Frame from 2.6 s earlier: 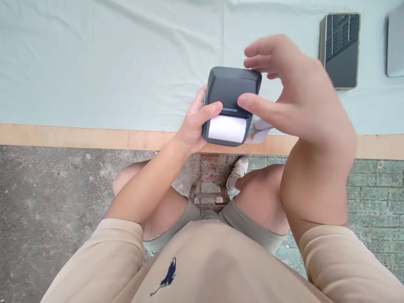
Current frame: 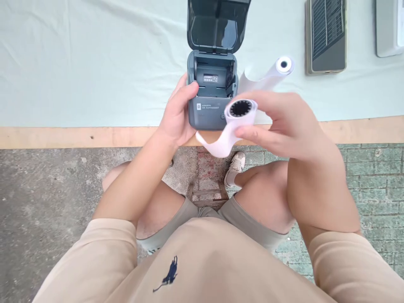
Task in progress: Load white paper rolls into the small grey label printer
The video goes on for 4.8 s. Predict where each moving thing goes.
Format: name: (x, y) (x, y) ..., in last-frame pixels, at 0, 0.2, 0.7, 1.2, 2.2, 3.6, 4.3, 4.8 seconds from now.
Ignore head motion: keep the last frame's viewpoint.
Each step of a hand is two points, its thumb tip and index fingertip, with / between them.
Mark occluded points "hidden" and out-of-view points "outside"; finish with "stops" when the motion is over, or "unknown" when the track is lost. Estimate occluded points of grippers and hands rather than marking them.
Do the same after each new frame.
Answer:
small grey label printer: (212, 88) (213, 77) (210, 91) (209, 99) (212, 97) (211, 89) (213, 88) (210, 85)
thick white paper roll with small core: (270, 76) (270, 76) (270, 76) (270, 76) (270, 76) (270, 76) (236, 107) (214, 100)
thin white paper roll with black core: (237, 120) (228, 93) (212, 96) (208, 120) (210, 116) (255, 113) stops
left hand: (196, 75)/(208, 73) (204, 84)/(208, 73) (205, 100)/(205, 77) (194, 84)/(207, 79) (191, 85)/(204, 80) (195, 80)/(210, 78) (197, 82)/(208, 77) (204, 97)/(206, 81)
right hand: (233, 129)/(225, 111) (215, 101)/(213, 81) (244, 42)/(247, 21) (218, 73)/(233, 34) (220, 105)/(222, 47) (284, 91)/(287, 70) (236, 113)/(241, 73) (208, 102)/(215, 97)

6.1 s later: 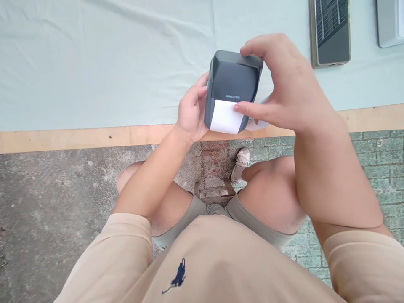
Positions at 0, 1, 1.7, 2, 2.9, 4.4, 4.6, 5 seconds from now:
small grey label printer: (232, 93) (230, 88) (228, 85) (229, 85) (230, 86) (229, 91) (227, 91) (216, 83)
thick white paper roll with small core: (227, 117) (263, 53) (261, 82) (261, 82) (261, 82) (261, 82) (261, 82) (260, 76)
thin white paper roll with black core: (258, 124) (258, 124) (258, 124) (258, 124) (259, 100) (227, 115) (226, 114) (215, 103)
left hand: (210, 84)/(222, 80) (212, 74)/(229, 84) (207, 71)/(230, 76) (209, 69)/(232, 74) (211, 72)/(226, 73) (220, 80)/(228, 83) (220, 83)/(227, 80) (177, 58)/(218, 67)
right hand: (237, 108)/(235, 63) (270, 70)/(264, 51) (301, 82)/(314, 52) (290, 108)/(287, 86) (261, 114)/(247, 98) (232, 92)/(241, 57) (229, 98)/(241, 55) (263, 81)/(254, 49)

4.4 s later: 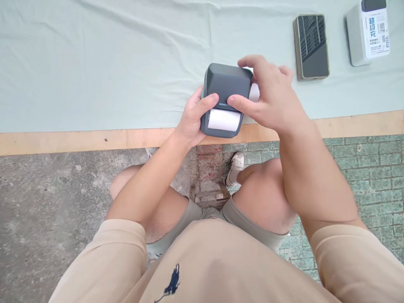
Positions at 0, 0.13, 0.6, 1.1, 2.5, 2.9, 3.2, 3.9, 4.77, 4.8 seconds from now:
small grey label printer: (225, 99) (224, 99) (213, 92) (215, 92) (230, 97) (228, 98) (224, 93) stops
thick white paper roll with small core: (254, 92) (254, 92) (252, 86) (275, 64) (278, 70) (278, 70) (278, 70) (319, 39) (231, 106) (231, 104)
thin white paper roll with black core: (223, 120) (222, 120) (213, 110) (213, 110) (235, 109) (262, 79) (270, 104) (260, 127) stops
left hand: (217, 89)/(225, 92) (217, 91)/(224, 89) (178, 68)/(215, 78) (180, 67)/(216, 79) (224, 95)/(232, 93) (215, 91)/(226, 89) (206, 84)/(220, 91) (207, 83)/(225, 84) (216, 90)/(221, 83) (214, 89)/(220, 84)
right hand: (228, 100)/(236, 69) (225, 106)/(235, 68) (255, 91)/(247, 63) (262, 80)/(269, 61) (237, 109)/(234, 98) (264, 96)/(260, 82) (269, 116)/(270, 102) (308, 53)/(295, 47) (232, 96)/(228, 83) (233, 95)/(228, 82)

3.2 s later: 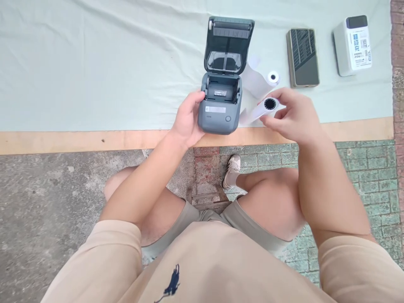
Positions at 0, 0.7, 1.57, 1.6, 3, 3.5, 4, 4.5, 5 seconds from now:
thick white paper roll with small core: (264, 82) (305, 54) (227, 110) (227, 109) (224, 97) (221, 107) (224, 104) (223, 124) (223, 125)
thin white paper roll with black core: (263, 109) (256, 129) stops
left hand: (203, 89)/(217, 96) (205, 88)/(222, 89) (213, 95)/(218, 89) (211, 94)/(217, 89) (210, 92)/(216, 88) (209, 92)/(215, 88) (221, 103)/(218, 89) (212, 91)/(221, 92) (204, 95)/(217, 92)
right hand: (263, 120)/(264, 107) (297, 64)/(286, 58) (228, 102)/(224, 88) (229, 100)/(225, 88) (227, 117)/(223, 108) (226, 134)/(227, 124) (263, 57)/(275, 11) (224, 103)/(226, 75) (223, 107)/(228, 71)

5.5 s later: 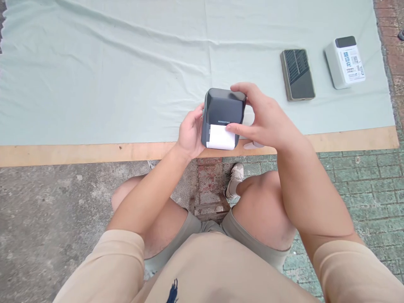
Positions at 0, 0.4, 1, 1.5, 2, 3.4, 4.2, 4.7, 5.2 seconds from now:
thick white paper roll with small core: (221, 137) (223, 131) (233, 131) (241, 120) (275, 99) (281, 100) stops
thin white paper roll with black core: (254, 145) (254, 145) (254, 145) (254, 145) (254, 145) (226, 122) (226, 136) stops
left hand: (206, 108)/(217, 109) (206, 106)/(217, 106) (220, 113)/(227, 108) (219, 112)/(226, 108) (208, 103)/(225, 107) (222, 120)/(223, 110) (211, 103)/(226, 111) (212, 106)/(228, 114) (210, 108)/(222, 114)
right hand: (230, 128)/(230, 91) (238, 109)/(248, 77) (234, 122)/(232, 118) (249, 121)/(245, 110) (284, 108)/(293, 95) (235, 118)/(238, 112) (246, 104)/(250, 79) (230, 118)/(234, 93) (234, 130)/(240, 89)

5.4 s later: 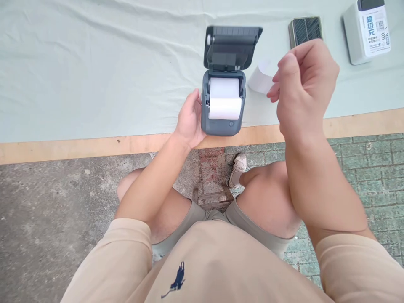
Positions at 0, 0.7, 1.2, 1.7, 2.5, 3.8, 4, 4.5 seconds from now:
small grey label printer: (223, 98) (229, 103) (227, 97) (227, 98) (225, 98) (227, 108) (226, 105) (226, 97)
thick white paper roll with small core: (263, 79) (263, 79) (263, 79) (309, 54) (232, 113) (221, 129) (222, 126) (227, 103)
thin white paper roll with black core: (225, 94) (246, 97) (270, 109) (248, 126) stops
left hand: (201, 86)/(220, 94) (220, 97)/(228, 97) (208, 90)/(227, 94) (212, 90)/(228, 91) (218, 98)/(224, 94) (218, 100)/(227, 95) (206, 91)/(224, 98) (204, 87)/(220, 94)
right hand: (269, 67)/(269, 76) (253, 107)/(244, 96) (278, 110)/(281, 98) (298, 70)/(307, 49) (235, 110)/(223, 102) (227, 111)/(230, 75) (231, 107)/(233, 72) (256, 79)/(256, 88)

